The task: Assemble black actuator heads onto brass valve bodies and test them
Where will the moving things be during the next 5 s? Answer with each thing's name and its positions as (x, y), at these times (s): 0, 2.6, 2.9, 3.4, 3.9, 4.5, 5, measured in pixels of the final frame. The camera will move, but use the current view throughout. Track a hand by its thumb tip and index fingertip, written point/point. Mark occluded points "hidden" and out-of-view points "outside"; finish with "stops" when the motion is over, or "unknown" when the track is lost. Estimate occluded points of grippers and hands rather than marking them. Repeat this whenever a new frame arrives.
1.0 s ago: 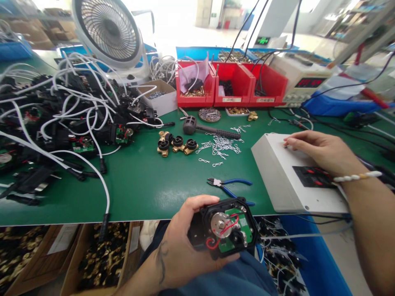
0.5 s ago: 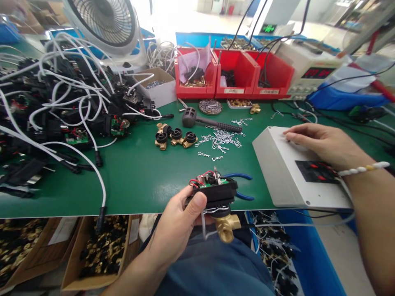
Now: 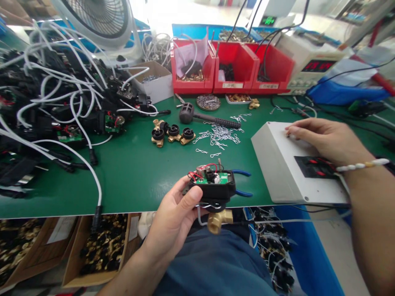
black actuator head on brass valve: (213, 193) (196, 199) (205, 188) (202, 191) (201, 190) (199, 188) (203, 192)
left hand: (202, 184)/(210, 175) (188, 177)/(214, 180) (196, 180)/(197, 167) (193, 176)/(198, 169) (191, 175)/(198, 171) (187, 174)/(195, 169) (184, 175)/(214, 180)
right hand: (287, 131)/(285, 131) (285, 124)/(286, 128) (280, 124)/(287, 130) (284, 129)/(283, 128) (287, 128)/(285, 128) (288, 128)/(286, 129) unknown

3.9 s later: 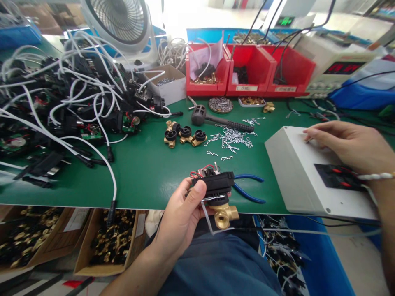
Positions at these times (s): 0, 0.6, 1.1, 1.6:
black actuator head on brass valve: (215, 193) (213, 191) (218, 196) (194, 184)
left hand: (206, 178)/(211, 174) (201, 176)/(209, 172) (198, 177)/(229, 184) (203, 185)/(182, 160)

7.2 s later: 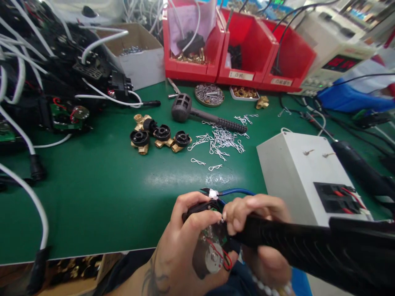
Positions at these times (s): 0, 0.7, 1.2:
black actuator head on brass valve: (211, 243) (211, 244) (217, 249)
black electric screwdriver: (315, 247) (327, 248) (336, 192)
left hand: (223, 243)/(220, 217) (225, 246)/(219, 219) (229, 247)/(220, 227)

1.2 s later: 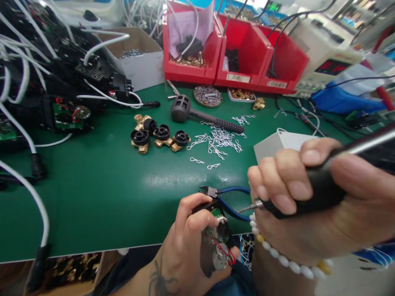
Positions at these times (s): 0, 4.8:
black actuator head on brass valve: (216, 243) (188, 203)
black electric screwdriver: (321, 181) (383, 177)
left hand: (228, 241)/(219, 221) (202, 211)/(173, 171)
right hand: (332, 141)/(323, 171) outside

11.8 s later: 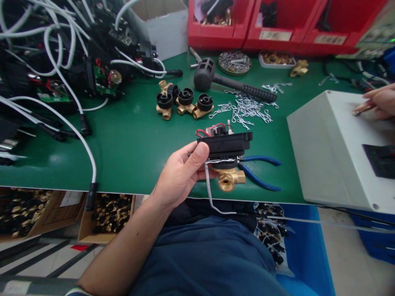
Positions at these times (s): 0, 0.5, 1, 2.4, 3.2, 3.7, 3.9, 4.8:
black actuator head on brass valve: (225, 154) (225, 154) (221, 153) (361, 287) hidden hidden hidden hidden
left hand: (209, 138)/(223, 140) (210, 139)/(224, 144) (203, 137)/(214, 133) (267, 278)/(288, 248) (273, 258)/(290, 242) (285, 263)/(291, 243) (275, 259)/(292, 243) (74, 169)/(87, 153)

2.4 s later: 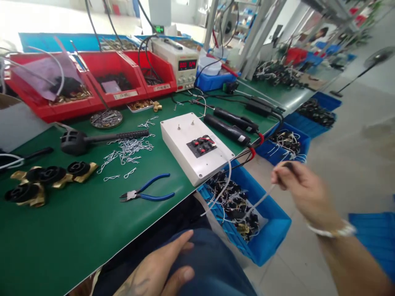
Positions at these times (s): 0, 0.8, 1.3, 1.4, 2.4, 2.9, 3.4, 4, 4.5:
white test lead with black connector: (226, 181) (226, 181) (226, 181) (226, 181) hidden hidden (178, 233) (165, 228) hidden
left hand: (185, 268)/(192, 229) (183, 248)/(186, 226) (187, 245)/(189, 225) (185, 247)/(189, 225) outside outside/(17, 269) outside/(58, 260) (39, 288)/(63, 264) outside
right hand: (278, 171)/(274, 178) (227, 186)/(229, 187) (213, 188)/(213, 189) (206, 196)/(203, 197) unknown

